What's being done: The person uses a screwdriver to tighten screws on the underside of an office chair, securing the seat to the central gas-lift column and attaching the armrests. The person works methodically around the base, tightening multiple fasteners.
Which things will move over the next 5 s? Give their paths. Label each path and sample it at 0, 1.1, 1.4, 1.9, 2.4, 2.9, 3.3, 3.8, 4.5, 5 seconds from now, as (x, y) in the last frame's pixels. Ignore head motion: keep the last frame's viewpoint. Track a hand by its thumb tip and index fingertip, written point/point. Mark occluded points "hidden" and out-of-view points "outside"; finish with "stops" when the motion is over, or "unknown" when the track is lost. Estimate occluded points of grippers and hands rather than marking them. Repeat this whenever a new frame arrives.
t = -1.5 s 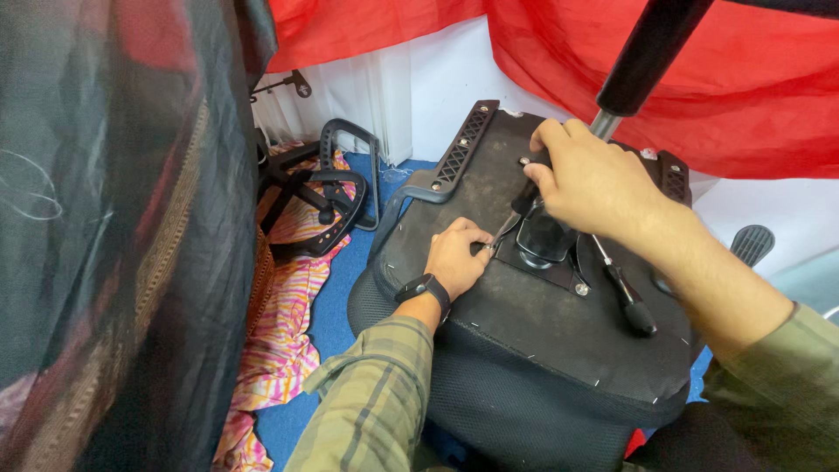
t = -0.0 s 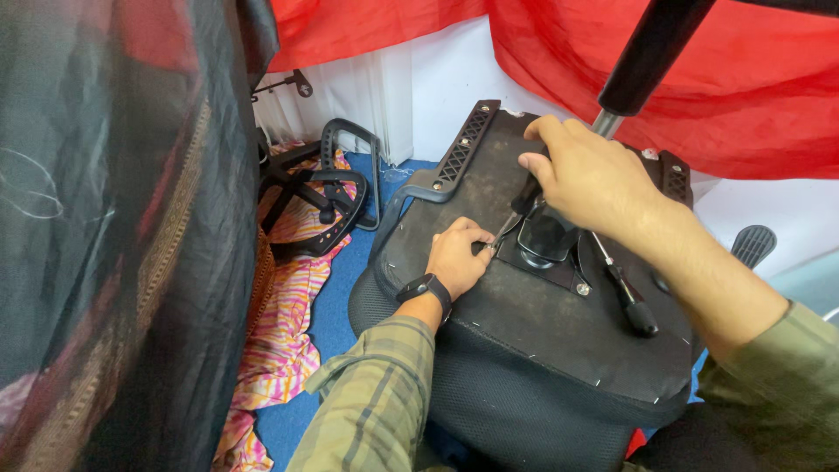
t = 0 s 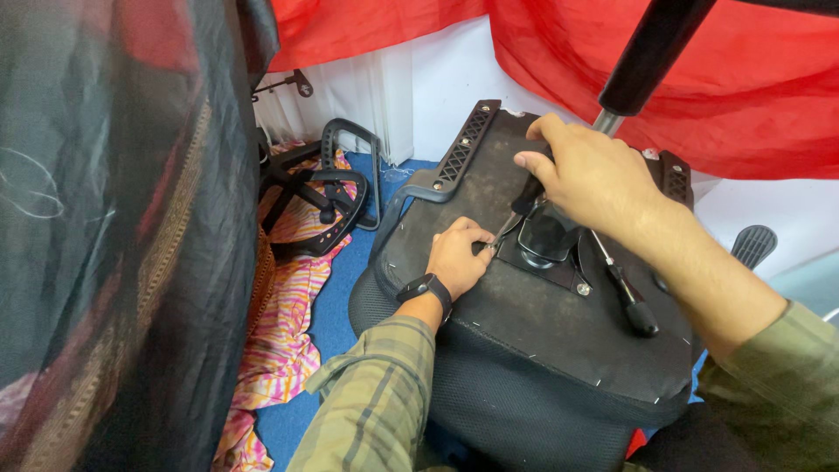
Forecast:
right hand: (526, 159)/(541, 138) (537, 155)/(558, 160) (523, 170)/(540, 155) (520, 172)/(549, 164) (517, 177)/(541, 156) (523, 172)/(551, 166) (529, 179)/(528, 159) (526, 159)/(532, 142) (531, 174)/(562, 154) (520, 180)/(538, 153)

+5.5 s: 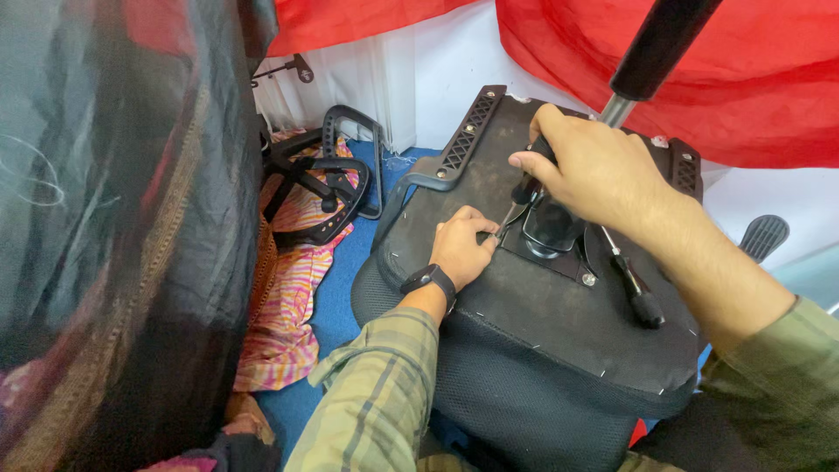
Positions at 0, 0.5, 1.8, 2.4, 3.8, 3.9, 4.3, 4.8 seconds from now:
right hand: (525, 160)/(553, 139) (549, 157)/(556, 128) (543, 147)/(567, 139) (530, 148)/(534, 113) (534, 154)/(552, 143) (538, 155)/(542, 132) (534, 154)/(555, 144) (526, 162)/(534, 136)

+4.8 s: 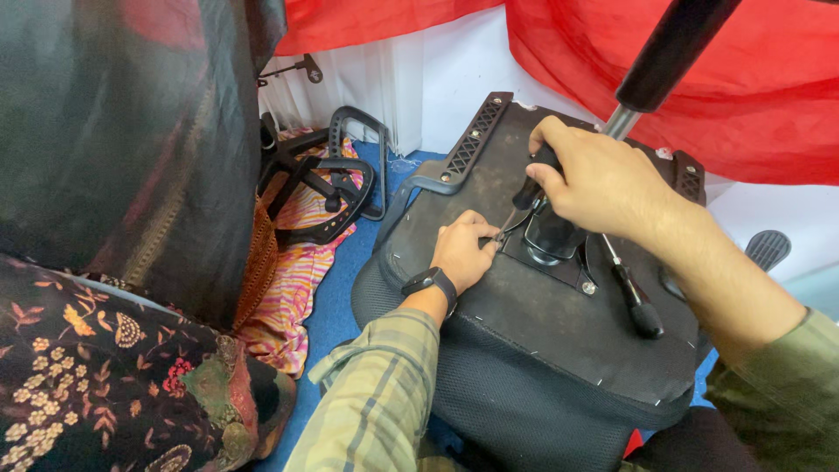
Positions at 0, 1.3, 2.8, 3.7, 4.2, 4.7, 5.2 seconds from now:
right hand: (534, 171)/(543, 146) (534, 165)/(547, 148) (522, 177)/(558, 171) (537, 166)/(541, 141) (543, 164)/(545, 138) (542, 164)/(539, 146) (546, 172)/(547, 149)

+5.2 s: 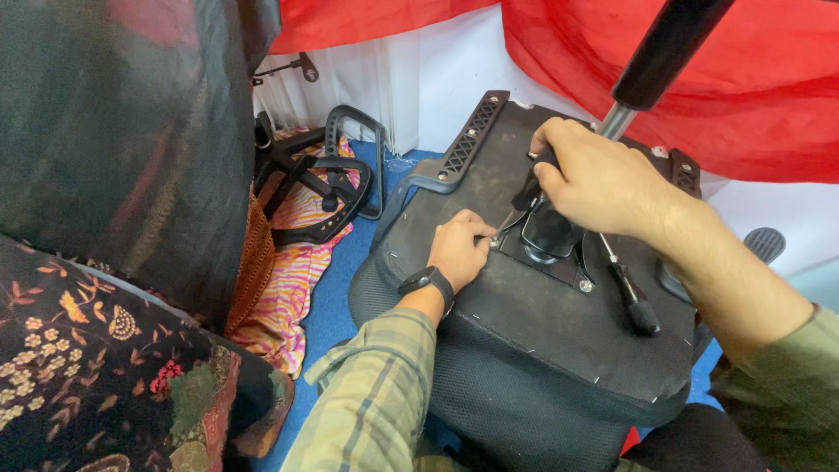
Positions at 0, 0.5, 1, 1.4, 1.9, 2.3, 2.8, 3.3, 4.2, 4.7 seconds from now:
right hand: (542, 169)/(543, 146) (532, 167)/(541, 146) (535, 174)/(540, 156) (530, 183)/(533, 160) (527, 182)/(548, 154) (509, 181)/(556, 156) (556, 176)/(568, 154) (540, 183)/(548, 159) (545, 185)/(551, 164) (537, 181)/(547, 160)

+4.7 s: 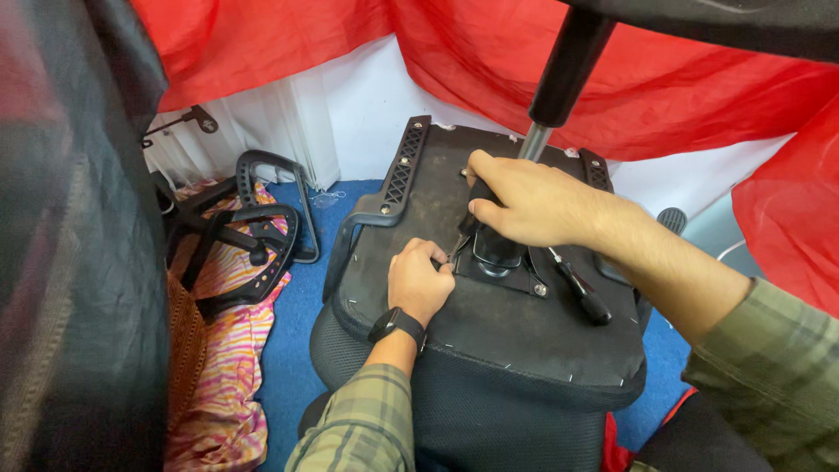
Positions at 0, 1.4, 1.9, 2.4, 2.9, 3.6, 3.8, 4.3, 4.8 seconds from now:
black-handled screwdriver: (471, 220) (480, 223) (562, 226) (588, 245) (582, 250) (581, 247) (573, 246) (571, 249) (561, 251)
left hand: (447, 265)/(442, 262) (442, 267)/(438, 263) (450, 266)/(439, 268) (533, 301)/(527, 287) (534, 294)/(530, 292) stops
right hand: (477, 208)/(482, 186) (477, 207)/(522, 196) (587, 233)/(581, 204) (608, 239)/(610, 212) (595, 236)/(603, 212) (596, 213)/(598, 192) (584, 221)/(607, 209) (591, 214)/(611, 220) (564, 213)/(573, 204)

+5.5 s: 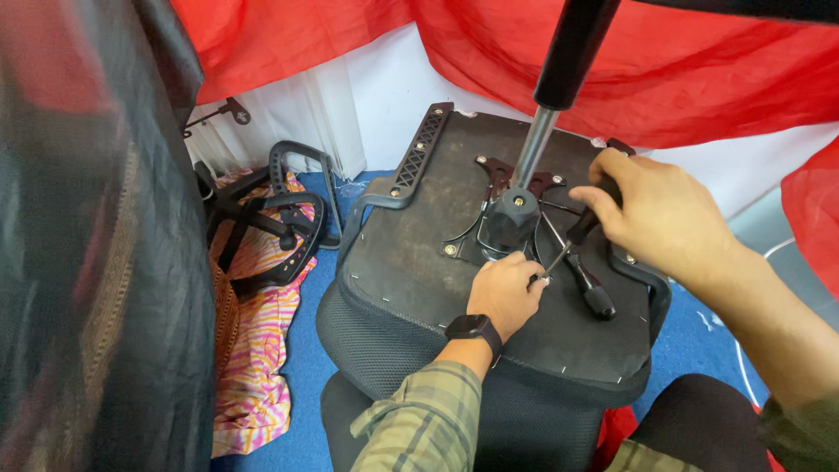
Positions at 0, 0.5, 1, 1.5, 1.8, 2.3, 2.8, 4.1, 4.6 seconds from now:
right hand: (580, 193)/(603, 185) (567, 221)/(603, 212) (587, 194)/(616, 197) (587, 181)/(617, 180) (575, 198)/(599, 185) (574, 197)/(598, 182) (573, 202)/(610, 204) (567, 201)/(581, 193) (570, 199)/(605, 193)

